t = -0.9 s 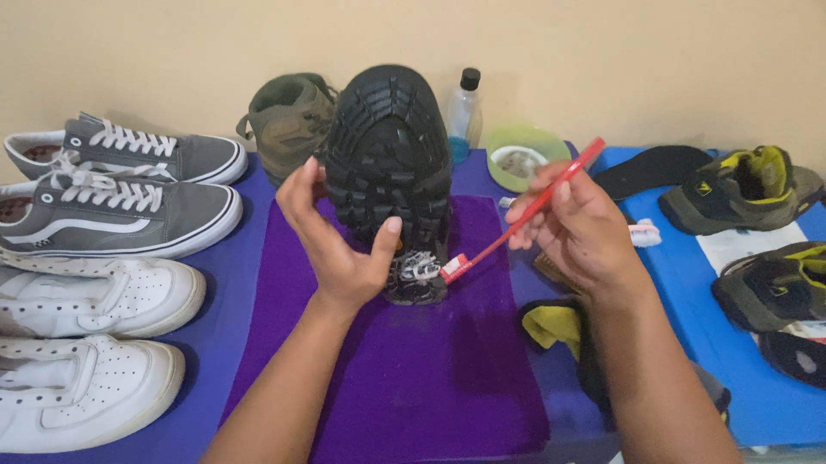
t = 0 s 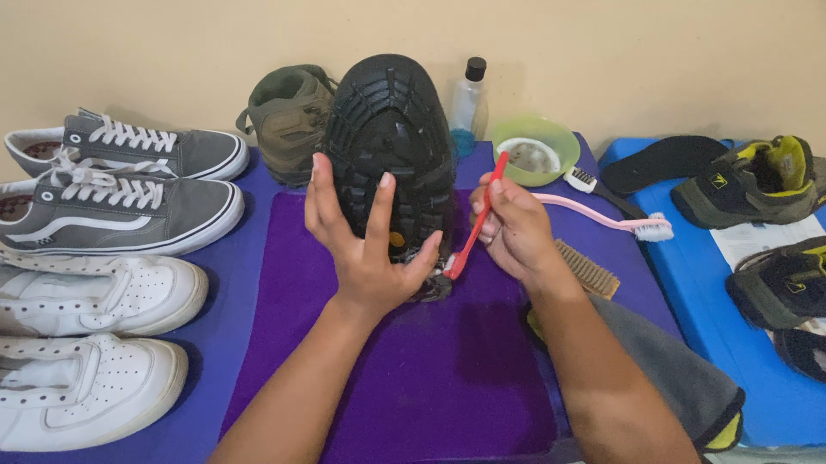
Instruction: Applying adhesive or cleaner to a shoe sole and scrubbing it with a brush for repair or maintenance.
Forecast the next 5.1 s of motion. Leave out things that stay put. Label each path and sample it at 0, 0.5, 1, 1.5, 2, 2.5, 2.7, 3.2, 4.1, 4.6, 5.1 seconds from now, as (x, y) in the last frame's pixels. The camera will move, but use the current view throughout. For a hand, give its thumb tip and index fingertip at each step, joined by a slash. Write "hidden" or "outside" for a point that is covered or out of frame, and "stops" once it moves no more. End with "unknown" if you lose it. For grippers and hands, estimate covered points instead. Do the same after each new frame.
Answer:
red toothbrush: (480, 217) (474, 220) (471, 225) (505, 199) (499, 196) (509, 193) (504, 193) (478, 198) (502, 186) (495, 190) (490, 189)
right hand: (496, 182)/(482, 179) (485, 187)/(476, 187) (481, 189)/(471, 191) (497, 203)/(496, 168) (485, 216)/(480, 178) (502, 211)/(487, 175) (482, 226)/(471, 173) (468, 219)/(467, 225) (484, 206)/(481, 214) (482, 209)/(477, 219) (482, 206)/(472, 212)

